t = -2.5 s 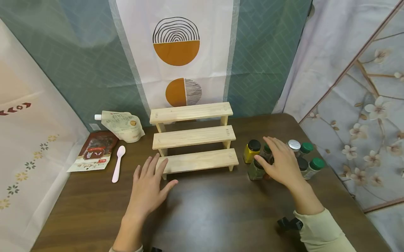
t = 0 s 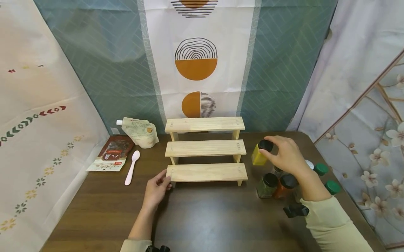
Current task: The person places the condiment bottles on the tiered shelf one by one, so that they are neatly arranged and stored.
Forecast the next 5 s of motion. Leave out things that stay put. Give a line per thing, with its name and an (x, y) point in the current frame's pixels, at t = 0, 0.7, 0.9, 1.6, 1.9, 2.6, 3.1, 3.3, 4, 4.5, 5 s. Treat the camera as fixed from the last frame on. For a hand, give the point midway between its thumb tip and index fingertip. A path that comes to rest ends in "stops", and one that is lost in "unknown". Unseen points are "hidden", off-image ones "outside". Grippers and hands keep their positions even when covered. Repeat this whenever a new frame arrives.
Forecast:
black-lidded jar of yellow spice: (261, 153) (232, 124) (217, 117) (182, 114) stops
green-capped bottle of reddish spice: (277, 169) (277, 169) (277, 169) (277, 169) (277, 169) (277, 169) (277, 169) (277, 169) (277, 169) (279, 167) (271, 150)
right hand: (261, 144) (230, 112) (214, 106) (177, 103) (175, 104) (216, 113) (253, 133) (260, 140) (275, 159) (275, 163) (270, 145)

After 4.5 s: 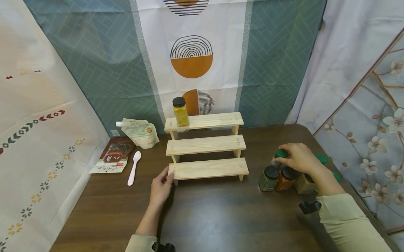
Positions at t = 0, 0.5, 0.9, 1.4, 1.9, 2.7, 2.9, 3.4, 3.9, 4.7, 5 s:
green-capped bottle of reddish spice: (278, 158) (270, 142) (263, 135) (251, 122) (235, 114) (210, 109) (208, 110) stops
right hand: (275, 155) (269, 137) (262, 130) (249, 115) (232, 107) (205, 102) (202, 103) (205, 102) (221, 112) (251, 133) (261, 135)

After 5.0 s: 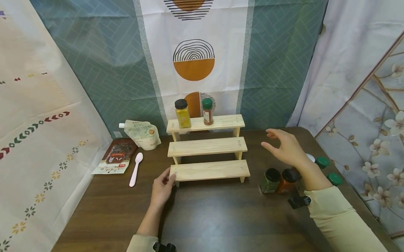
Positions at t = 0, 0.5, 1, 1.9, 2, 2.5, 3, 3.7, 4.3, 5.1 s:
silver-lidded jar of brown spice: (310, 158) (310, 158) (310, 158) (303, 164) (302, 163) (292, 151) (282, 139) (266, 121) (246, 110) (231, 110)
right hand: (263, 138) (281, 141) (298, 154) (299, 159) (299, 158) (290, 145) (281, 133) (266, 112) (244, 101) (226, 99)

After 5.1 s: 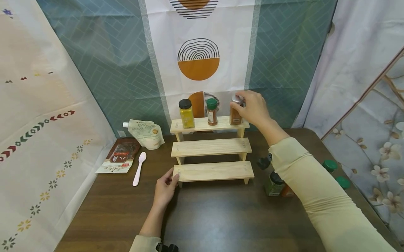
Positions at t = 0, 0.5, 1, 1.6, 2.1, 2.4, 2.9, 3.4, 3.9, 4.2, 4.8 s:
green-capped bottle of pale spice: (329, 166) (329, 166) (329, 166) (329, 166) (329, 166) (329, 166) (329, 166) (326, 170) (321, 161) (307, 152) (269, 143)
right hand: (231, 100) (233, 99) (255, 117) (268, 145) (288, 153) (303, 150) (327, 148) (323, 163) (319, 153) (306, 144) (266, 136)

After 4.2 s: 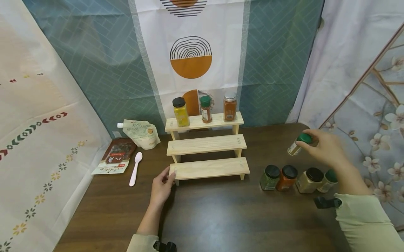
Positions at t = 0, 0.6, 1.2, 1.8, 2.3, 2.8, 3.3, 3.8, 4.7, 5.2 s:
green-capped bottle of pale spice: (299, 145) (262, 138) (233, 136) (216, 136) (202, 136) (190, 137) (185, 137) stops
right hand: (299, 138) (260, 131) (229, 129) (211, 129) (196, 128) (183, 130) (177, 130) (195, 132) (225, 140) (238, 148)

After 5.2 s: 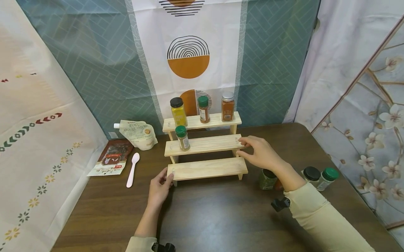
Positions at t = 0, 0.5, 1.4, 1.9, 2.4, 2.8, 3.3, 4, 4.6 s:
black-lidded jar of green herbs: (267, 180) (267, 180) (269, 179) (266, 172) (256, 162) (249, 154) (239, 144) (217, 137) (208, 134)
right hand: (236, 148) (251, 155) (264, 174) (262, 165) (254, 155) (246, 146) (236, 136) (211, 130) (202, 126)

